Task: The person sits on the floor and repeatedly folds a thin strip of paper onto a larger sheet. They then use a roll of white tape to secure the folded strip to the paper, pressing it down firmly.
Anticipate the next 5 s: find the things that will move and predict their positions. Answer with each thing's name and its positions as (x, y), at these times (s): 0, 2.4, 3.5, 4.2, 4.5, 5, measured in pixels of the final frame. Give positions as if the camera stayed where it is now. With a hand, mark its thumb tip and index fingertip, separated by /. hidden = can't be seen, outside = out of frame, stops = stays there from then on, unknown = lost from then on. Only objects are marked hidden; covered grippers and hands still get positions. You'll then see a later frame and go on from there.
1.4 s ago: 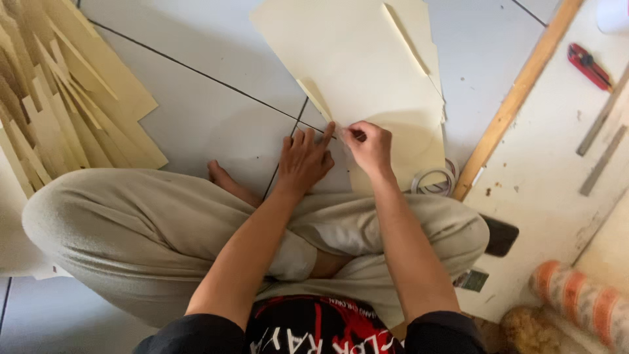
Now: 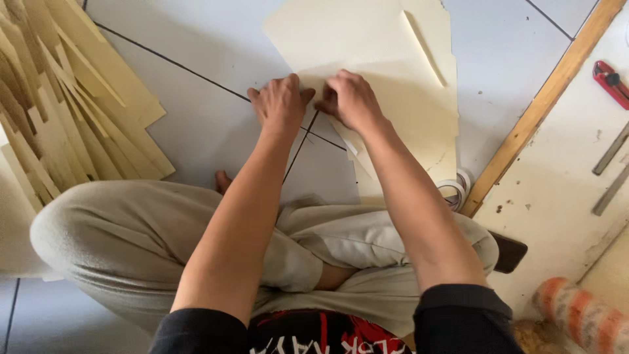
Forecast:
cream paper sheet: (378, 84) (392, 106) (346, 90) (366, 86) (387, 93) (385, 93)
left hand: (308, 91)/(293, 101) (77, 190)/(26, 175) (315, 144)/(314, 143) (320, 107)/(312, 84) (333, 151)/(344, 130) (332, 153)/(345, 132)
right hand: (317, 110)/(333, 104) (362, 146)/(353, 129) (342, 156)/(336, 152) (345, 145)/(350, 142) (349, 142)/(356, 139) (347, 136)/(352, 133)

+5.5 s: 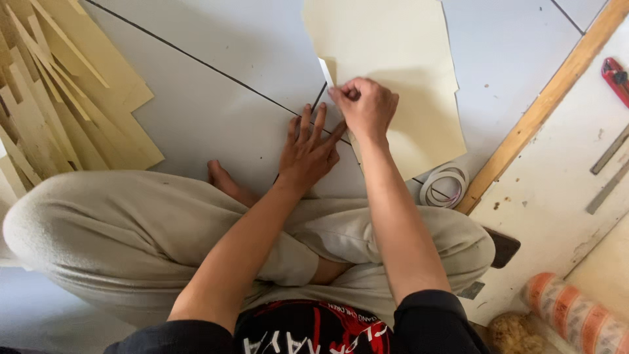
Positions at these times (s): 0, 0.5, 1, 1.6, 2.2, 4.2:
cream paper sheet: (388, 71) (389, 64) (392, 80) (396, 82) (391, 82) (363, 106)
left hand: (331, 146)/(346, 123) (319, 100)/(313, 96) (319, 67)/(308, 62) (317, 64)/(309, 59) (347, 106)/(338, 96) unknown
right hand: (330, 90)/(342, 94) (321, 61)/(332, 65) (329, 96)/(340, 91) (371, 153)/(382, 152) (363, 168)/(369, 167) (413, 166)/(417, 154)

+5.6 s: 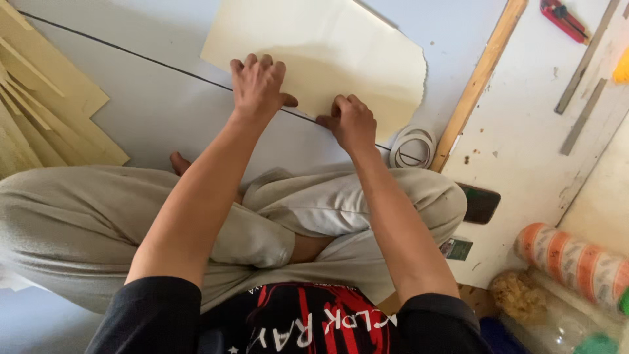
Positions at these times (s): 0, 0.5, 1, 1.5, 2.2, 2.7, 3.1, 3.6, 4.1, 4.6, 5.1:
cream paper sheet: (316, 57) (321, 57) (321, 61) (318, 55) (319, 57) (312, 51) (297, 59) (254, 46) (255, 223) stops
white tape roll: (411, 152) (411, 152) (411, 152) (411, 152) (411, 152) (415, 148) (406, 131) (362, 144) (324, 200) (302, 250) (277, 219)
left hand: (296, 102)/(275, 79) (295, 135)/(304, 112) (263, 123)/(269, 94) (264, 119)/(271, 93) (264, 121)/(268, 93) (290, 129)/(276, 80) (289, 132)/(301, 96) (306, 93)/(300, 68) (303, 244)/(313, 223) (263, 243)/(262, 249) (233, 210)/(236, 200)
right hand: (318, 118)/(338, 116) (323, 117)/(336, 113) (329, 120)/(338, 116) (268, 152)/(281, 109) (312, 167)/(339, 131) (407, 142)/(424, 117) (423, 134)/(426, 116) (386, 149)/(381, 137) (341, 185)/(334, 169) (325, 260)/(329, 254) (307, 288)/(340, 225)

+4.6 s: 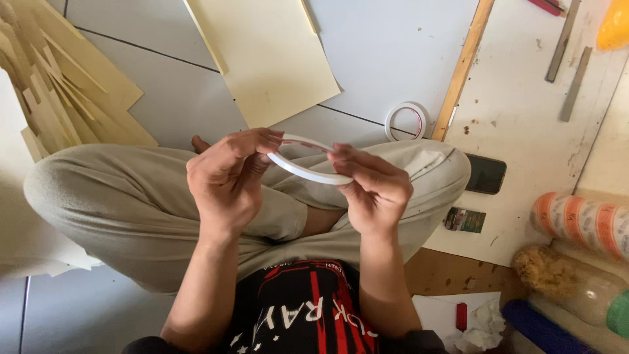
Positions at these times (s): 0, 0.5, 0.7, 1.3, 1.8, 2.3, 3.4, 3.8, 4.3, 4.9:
white tape roll: (309, 159) (287, 134) (287, 118) (318, 163) (310, 156) (281, 150) (285, 174) (283, 166) (287, 164) (316, 156)
left hand: (275, 148)/(275, 151) (250, 131)/(252, 127) (249, 124)/(249, 105) (281, 168)/(294, 162) (277, 152)/(293, 181) (267, 148)/(285, 155) (277, 135)/(293, 125) (271, 135)/(285, 129) (267, 134)/(282, 124) (272, 170)/(260, 129)
right hand: (331, 175)/(333, 168) (315, 191)/(339, 133) (309, 186)/(342, 127) (339, 164)/(343, 147) (333, 121)/(319, 129) (329, 157)/(325, 122) (301, 223)/(292, 186) (306, 214)/(286, 200) (315, 210)/(292, 185) (302, 213)/(319, 155)

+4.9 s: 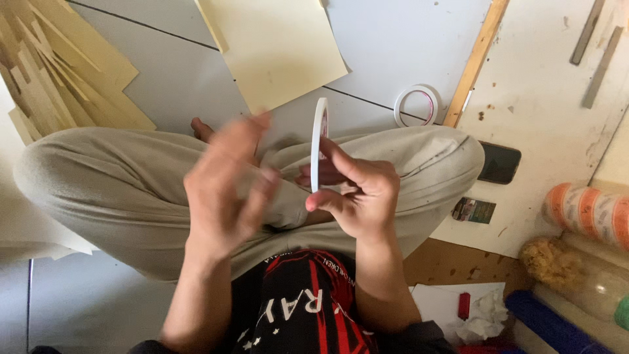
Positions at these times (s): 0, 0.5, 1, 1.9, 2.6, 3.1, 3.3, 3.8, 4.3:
white tape roll: (319, 146) (333, 142) (327, 146) (331, 147) (328, 150) (325, 154) (299, 166) (311, 209) (313, 223)
left hand: (271, 160)/(258, 115) (304, 169)/(308, 158) (285, 167)/(298, 160) (306, 150)/(305, 161) (302, 160)/(306, 144) (301, 165)/(304, 151) (295, 161)/(301, 152) (306, 204)/(311, 186) (314, 215)/(328, 200)
right hand: (303, 205)/(323, 143) (297, 191)/(323, 140) (292, 188)/(317, 143) (303, 177)/(317, 143) (306, 182)/(311, 157) (307, 186)/(311, 164) (322, 184)/(315, 164) (333, 210)/(331, 199) (331, 217)/(341, 213)

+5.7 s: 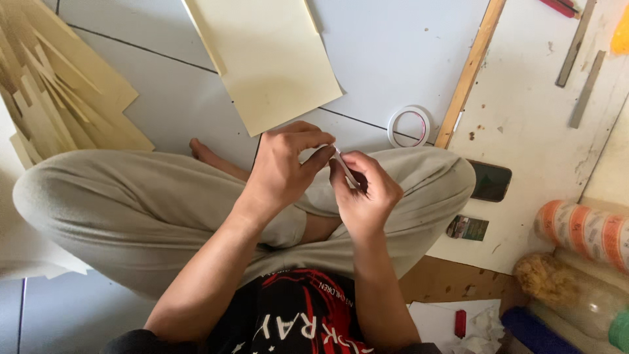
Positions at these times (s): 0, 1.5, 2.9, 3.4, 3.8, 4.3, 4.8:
cream paper sheet: (258, 41) (248, 16) (260, 38) (263, 43) (264, 40) (265, 44) (269, 43)
white tape roll: (344, 167) (310, 85) (322, 132) (326, 130) (326, 130) (325, 129) (326, 137)
left hand: (326, 147)/(333, 147) (290, 60)/(308, 39) (292, 58)/(316, 42) (288, 63)/(315, 43) (297, 68)/(314, 41) (336, 97)/(312, 42) (336, 100)/(313, 42)
right hand: (337, 160)/(343, 157) (321, 53)/(317, 59) (336, 101)/(333, 106) (339, 99)/(335, 108) (339, 98)/(334, 111) (337, 97)/(333, 107) (340, 113)/(339, 116)

